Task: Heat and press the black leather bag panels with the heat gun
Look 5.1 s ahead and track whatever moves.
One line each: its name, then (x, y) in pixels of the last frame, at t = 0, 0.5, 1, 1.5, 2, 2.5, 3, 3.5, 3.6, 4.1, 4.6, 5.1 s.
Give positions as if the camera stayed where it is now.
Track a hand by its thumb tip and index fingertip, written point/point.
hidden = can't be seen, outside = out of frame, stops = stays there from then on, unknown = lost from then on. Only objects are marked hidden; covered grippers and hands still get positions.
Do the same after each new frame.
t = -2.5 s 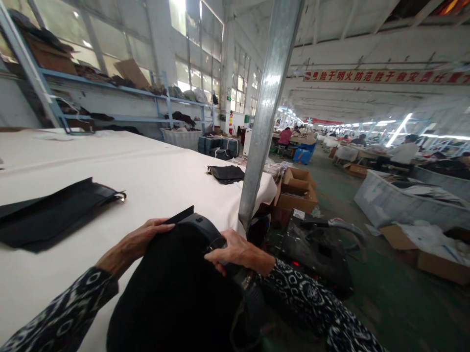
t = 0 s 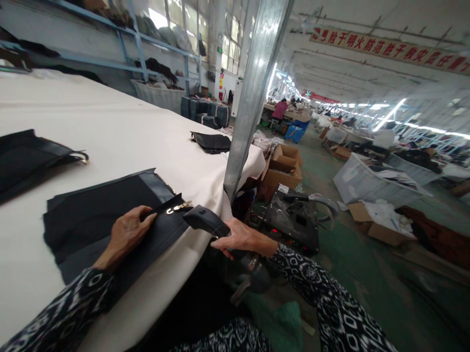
black heat gun with hose: (214, 226) (214, 220) (194, 225) (201, 203) (185, 216) (220, 202) (232, 213) (204, 217) (206, 214) (200, 216) (196, 214) (217, 196)
black leather bag panel with gold clasp: (112, 230) (113, 226) (112, 226) (113, 228) (112, 224) (70, 218) (127, 212) (122, 213) (121, 213) (123, 214) (125, 212) (129, 211)
left hand: (154, 212)/(152, 211) (153, 212)/(153, 212) (146, 211)/(152, 211) (146, 212)/(153, 211) (150, 213)/(152, 212) (127, 186)/(136, 188) (168, 227)/(172, 230) (167, 228)/(175, 228) (167, 228)/(175, 229) (168, 229)/(177, 228) (171, 228)/(176, 233) (160, 184)/(155, 184)
right hand: (212, 247)/(221, 247) (211, 242)/(221, 243) (192, 241)/(201, 242) (193, 225)/(207, 226) (179, 235)/(192, 232) (219, 222)/(226, 227) (230, 237)/(241, 238) (200, 237)/(212, 238) (203, 233)/(215, 235) (197, 234)/(209, 235) (196, 233)/(207, 234) (213, 212)/(221, 219)

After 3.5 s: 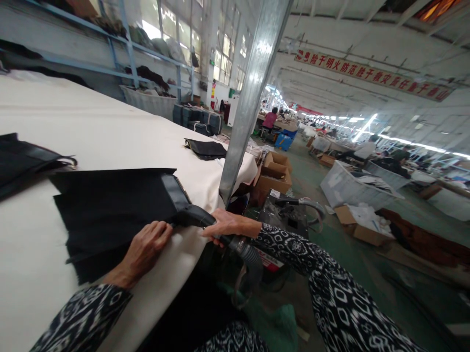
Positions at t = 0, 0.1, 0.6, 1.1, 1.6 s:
black heat gun with hose: (203, 219) (205, 216) (199, 218) (196, 216) (216, 199)
left hand: (164, 232)/(171, 233) (163, 233)/(171, 233) (164, 233)/(173, 233) (167, 233)/(172, 237) (157, 188)/(150, 188)
right hand: (200, 238)/(211, 239) (203, 234)/(214, 236) (197, 235)/(208, 236) (196, 234)/(206, 235) (213, 213)/(220, 221)

